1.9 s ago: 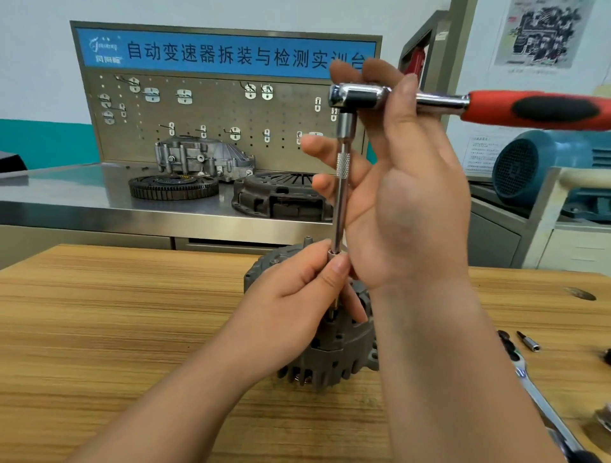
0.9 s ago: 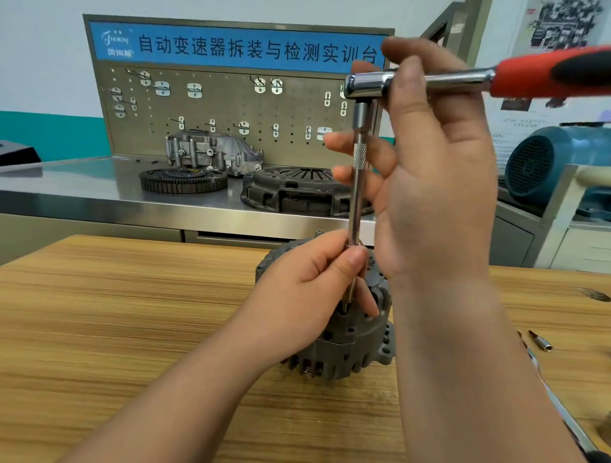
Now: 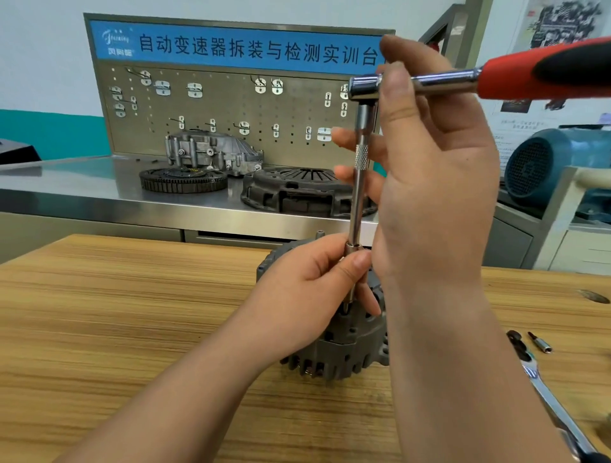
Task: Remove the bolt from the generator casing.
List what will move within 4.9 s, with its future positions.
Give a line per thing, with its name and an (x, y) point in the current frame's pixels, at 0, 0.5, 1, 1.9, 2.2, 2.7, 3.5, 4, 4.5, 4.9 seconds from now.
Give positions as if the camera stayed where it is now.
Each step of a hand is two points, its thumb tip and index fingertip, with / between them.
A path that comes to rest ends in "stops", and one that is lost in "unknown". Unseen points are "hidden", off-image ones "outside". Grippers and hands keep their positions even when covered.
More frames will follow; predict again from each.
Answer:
red-handled ratchet wrench with extension bar: (370, 87) (392, 88) (374, 86) (371, 88) (399, 89) (377, 85) (391, 85) (375, 85) (359, 85) (398, 87)
left hand: (367, 245)/(377, 259) (366, 240)/(381, 263) (373, 247)/(377, 269) (374, 242)/(390, 255) (373, 242)/(393, 250) (373, 241)/(399, 238) (373, 238)/(415, 228) (373, 235)/(400, 241) (372, 239)/(399, 252) (368, 240)/(398, 244)
right hand: (380, 81)/(376, 48) (418, 82)/(384, 71) (380, 83)/(379, 47) (375, 85)/(369, 43) (422, 86)/(372, 84) (396, 77)/(372, 41) (419, 76)/(379, 53) (387, 77)/(378, 33) (357, 83)/(371, 49) (427, 82)/(381, 67)

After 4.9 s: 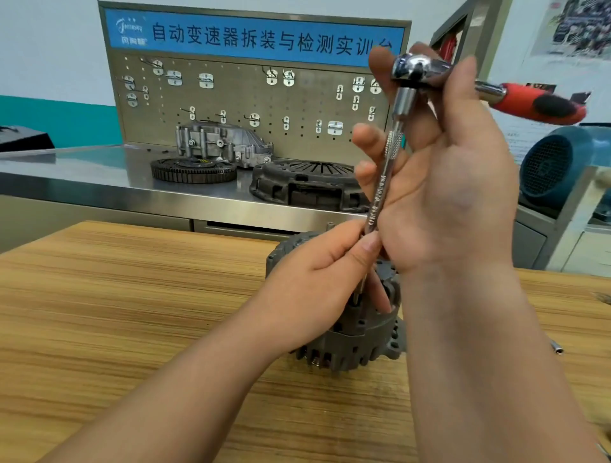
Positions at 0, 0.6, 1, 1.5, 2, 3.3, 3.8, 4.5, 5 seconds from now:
red-handled ratchet wrench with extension bar: (422, 72) (419, 70) (397, 68) (407, 69) (413, 66) (407, 68) (410, 67) (415, 68) (417, 67)
left hand: (383, 230)/(413, 236) (388, 231)/(409, 236) (390, 233)/(400, 258) (385, 239)/(388, 261) (384, 239)/(391, 264) (388, 234)/(404, 252) (386, 239)/(395, 254) (382, 240)/(392, 262) (386, 240)/(400, 253)
right hand: (453, 66)/(404, 51) (455, 62)/(401, 49) (409, 61)/(414, 20) (431, 64)/(413, 31) (443, 66)/(410, 40) (432, 61)/(407, 28) (443, 63)/(402, 54) (443, 66)/(421, 40) (453, 66)/(411, 41)

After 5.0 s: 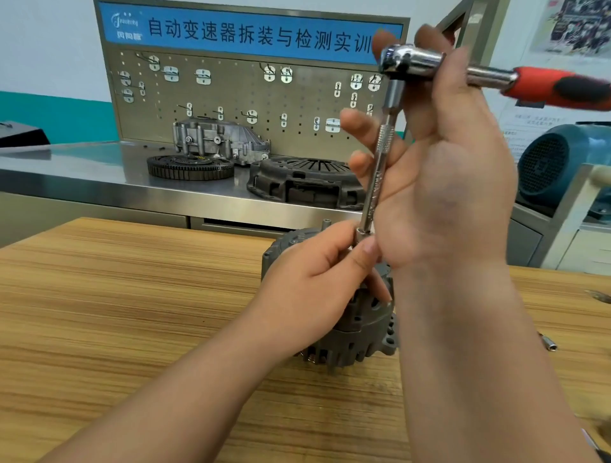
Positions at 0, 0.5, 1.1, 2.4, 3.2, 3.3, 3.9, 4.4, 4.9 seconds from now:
red-handled ratchet wrench with extension bar: (412, 62) (395, 62) (390, 60) (407, 60) (425, 62) (419, 62) (419, 63) (396, 59) (405, 59)
left hand: (381, 236)/(395, 250) (382, 235)/(396, 247) (379, 238)/(392, 258) (380, 236)/(391, 249) (379, 239)/(389, 265) (382, 239)/(391, 258) (381, 239)/(395, 256) (382, 244)/(394, 251) (384, 241)/(389, 260)
right hand: (448, 61)/(407, 35) (415, 57)/(406, 15) (407, 54)/(406, 18) (443, 58)/(411, 42) (460, 58)/(425, 42) (451, 59)/(423, 41) (456, 57)/(427, 43) (416, 53)/(406, 27) (428, 53)/(419, 31)

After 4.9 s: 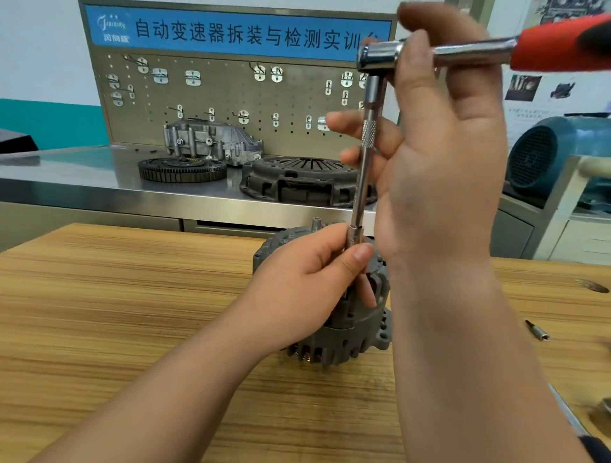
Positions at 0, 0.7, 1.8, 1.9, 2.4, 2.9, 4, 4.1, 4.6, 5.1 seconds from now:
red-handled ratchet wrench with extension bar: (384, 55) (381, 57) (397, 62) (384, 58) (365, 55) (388, 62) (376, 59) (385, 59) (371, 58) (383, 60)
left hand: (371, 238)/(378, 256) (368, 241)/(373, 255) (371, 232)/(392, 233) (369, 232)/(388, 239) (370, 235)/(391, 242) (367, 233)/(376, 260) (371, 231)/(380, 237) (369, 229)/(376, 239) (367, 228)/(392, 232) (370, 233)/(372, 252)
right hand: (406, 48)/(395, 27) (400, 54)/(395, 27) (423, 65)/(391, 54) (407, 61)/(390, 45) (377, 52)/(373, 34) (415, 43)/(386, 35) (392, 42)/(383, 35) (413, 43)/(392, 36) (386, 46)/(376, 30) (417, 47)/(395, 43)

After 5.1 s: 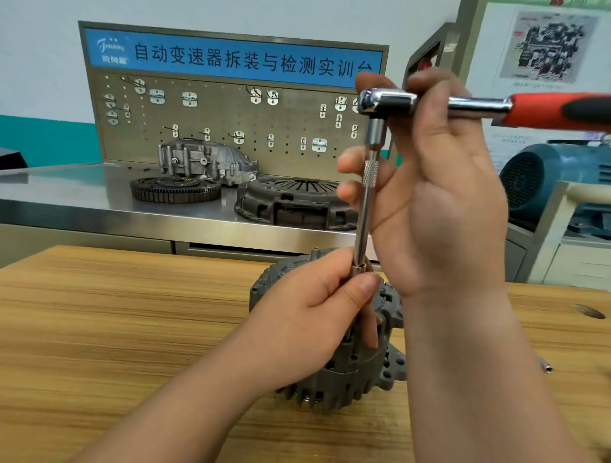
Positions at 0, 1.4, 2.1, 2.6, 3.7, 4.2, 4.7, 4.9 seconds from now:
right hand: (425, 91)/(404, 89) (439, 96)/(411, 94) (438, 97)/(410, 94) (435, 93)/(408, 87) (403, 84)/(396, 82) (434, 95)/(409, 91) unknown

